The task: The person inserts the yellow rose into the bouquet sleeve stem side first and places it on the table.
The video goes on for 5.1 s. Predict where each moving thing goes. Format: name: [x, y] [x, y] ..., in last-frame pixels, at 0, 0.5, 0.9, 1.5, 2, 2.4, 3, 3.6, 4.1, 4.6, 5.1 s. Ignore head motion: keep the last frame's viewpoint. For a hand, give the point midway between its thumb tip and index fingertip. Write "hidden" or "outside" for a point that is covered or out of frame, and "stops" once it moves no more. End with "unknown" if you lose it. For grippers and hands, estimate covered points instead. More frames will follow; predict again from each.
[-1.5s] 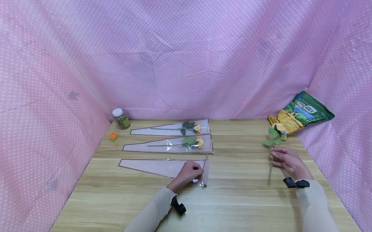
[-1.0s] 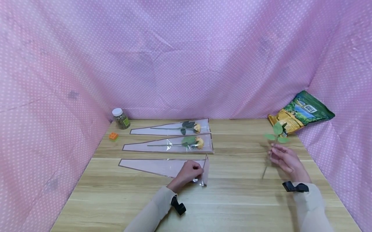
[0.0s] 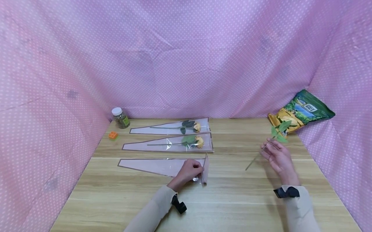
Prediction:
yellow rose: [271, 140] [265, 139] [253, 138] [241, 140] [238, 144] [238, 149] [236, 152] [235, 154] [232, 153] stops
left hand: [201, 174] [203, 173] [204, 173] [204, 173] [205, 173] [206, 171] [206, 169] [209, 167] stops
right hand: [269, 143] [262, 140] [247, 139] [235, 142] [230, 147] [230, 151] [229, 154] [227, 154] [226, 154] [229, 152] [238, 149]

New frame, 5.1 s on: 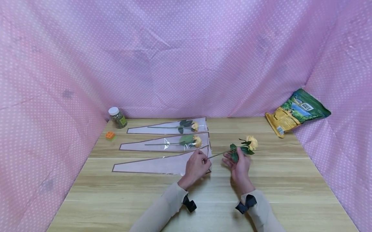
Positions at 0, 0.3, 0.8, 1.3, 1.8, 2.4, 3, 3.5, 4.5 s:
yellow rose: [230, 151] [229, 152] [224, 153] [219, 155] stops
right hand: [236, 149] [234, 149] [228, 153] [222, 155] [219, 156] [221, 154] [225, 151] stops

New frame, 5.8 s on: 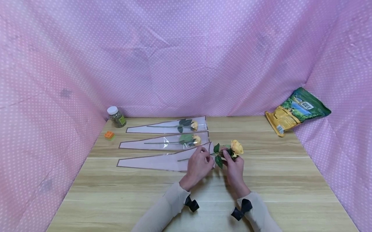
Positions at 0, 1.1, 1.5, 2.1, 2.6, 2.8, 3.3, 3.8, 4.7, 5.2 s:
yellow rose: [216, 154] [213, 155] [212, 155] [213, 155] [213, 156] [212, 156] [209, 156] stops
right hand: [223, 150] [219, 152] [219, 152] [220, 152] [220, 152] [219, 153] [217, 152] [228, 150] [230, 148] [231, 146]

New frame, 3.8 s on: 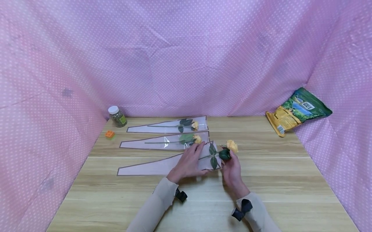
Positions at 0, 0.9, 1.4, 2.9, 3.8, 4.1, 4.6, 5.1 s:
yellow rose: [212, 155] [209, 157] [210, 157] [206, 158] [202, 159] stops
right hand: [229, 150] [230, 148] [231, 146] [226, 149] [219, 154] [218, 156] [218, 155] [215, 156]

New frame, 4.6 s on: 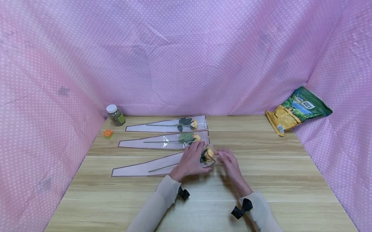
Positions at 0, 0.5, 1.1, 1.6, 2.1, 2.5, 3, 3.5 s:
yellow rose: [200, 159] [199, 159] [196, 160] [185, 161] [182, 162] stops
left hand: [207, 156] [207, 157] [207, 157] [206, 158] [205, 160] [202, 162] [199, 164] [200, 165]
right hand: [217, 154] [214, 155] [212, 157] [209, 159] [207, 161] [207, 163] [210, 160] [211, 155]

